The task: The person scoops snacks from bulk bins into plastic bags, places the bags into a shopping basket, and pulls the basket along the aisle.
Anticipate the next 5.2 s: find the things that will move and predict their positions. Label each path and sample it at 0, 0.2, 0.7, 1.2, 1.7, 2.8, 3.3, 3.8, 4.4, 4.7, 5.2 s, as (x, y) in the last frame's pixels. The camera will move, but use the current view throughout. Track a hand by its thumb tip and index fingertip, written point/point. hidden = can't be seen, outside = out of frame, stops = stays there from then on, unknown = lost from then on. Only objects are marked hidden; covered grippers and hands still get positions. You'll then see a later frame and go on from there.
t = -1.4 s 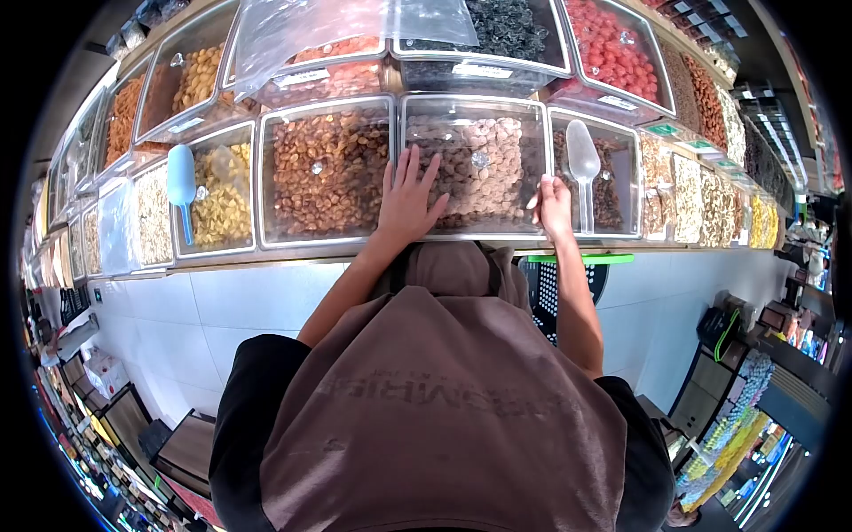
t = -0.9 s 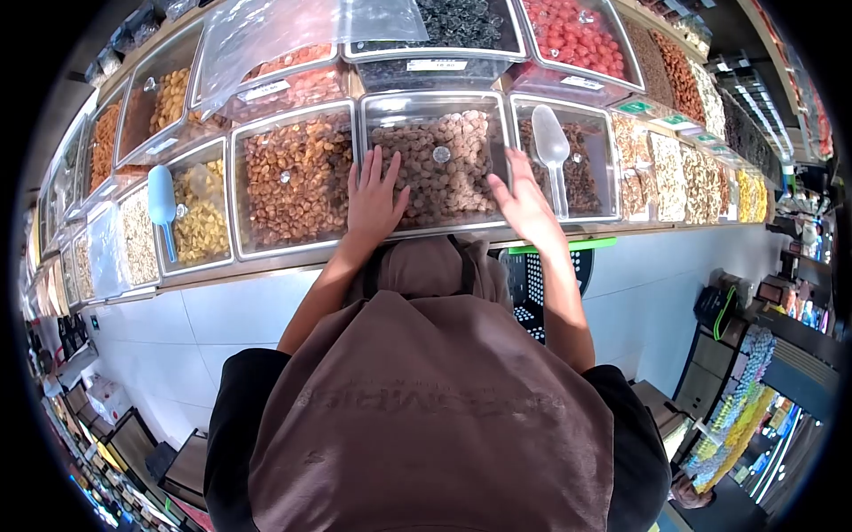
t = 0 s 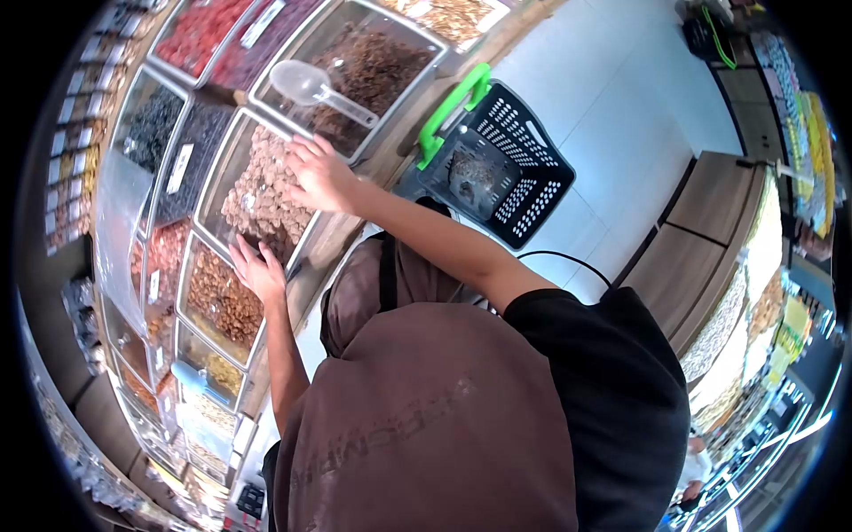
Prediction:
black shopping basket with green handle: (495, 162) (495, 162) (492, 158) (495, 156) (526, 185) (468, 231) (440, 308) (417, 347) (370, 371) (353, 381) (330, 394)
left hand: (261, 243)/(236, 234) (291, 242)/(262, 238) (399, 285)/(397, 281) (420, 315)/(419, 312) (495, 352)/(493, 348) (518, 347)/(513, 347) (533, 373)/(530, 375) (491, 380)/(492, 382) (425, 414)/(421, 413) (396, 421)/(395, 421) (360, 443)/(360, 428)
right hand: (289, 190)/(288, 160) (371, 188)/(372, 177) (421, 110)/(423, 112) (429, 123)/(431, 122) (469, 201)/(480, 204) (542, 339)/(542, 329) (540, 362)/(534, 355) (480, 371)/(476, 367) (412, 412)/(408, 407) (380, 427)/(375, 423) (341, 436)/(336, 432)

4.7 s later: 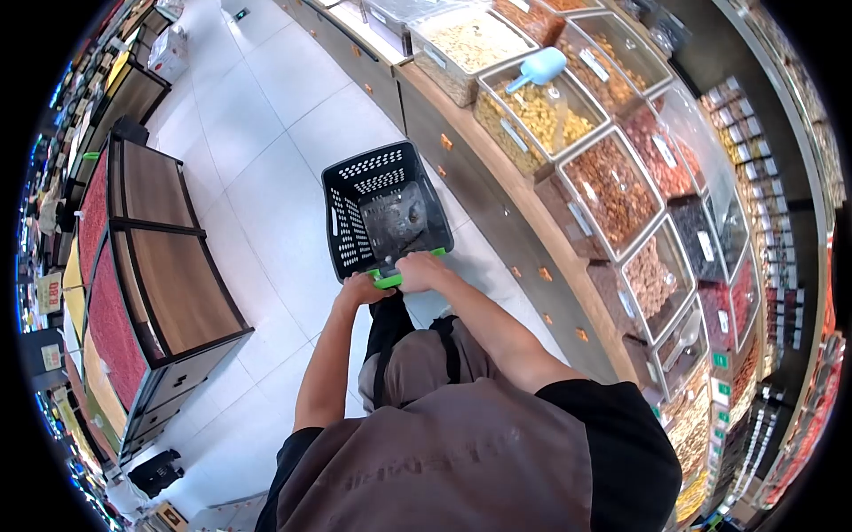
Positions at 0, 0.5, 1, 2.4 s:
black shopping basket with green handle: (386, 214) (354, 151) (330, 109) (280, 45)
left hand: (394, 295)/(373, 282) (368, 229)/(369, 227) (343, 169)/(347, 170) (287, 79)/(283, 86)
right hand: (409, 282)/(406, 271) (384, 206)/(387, 196) (359, 147)/(365, 142) (307, 47)/(308, 39)

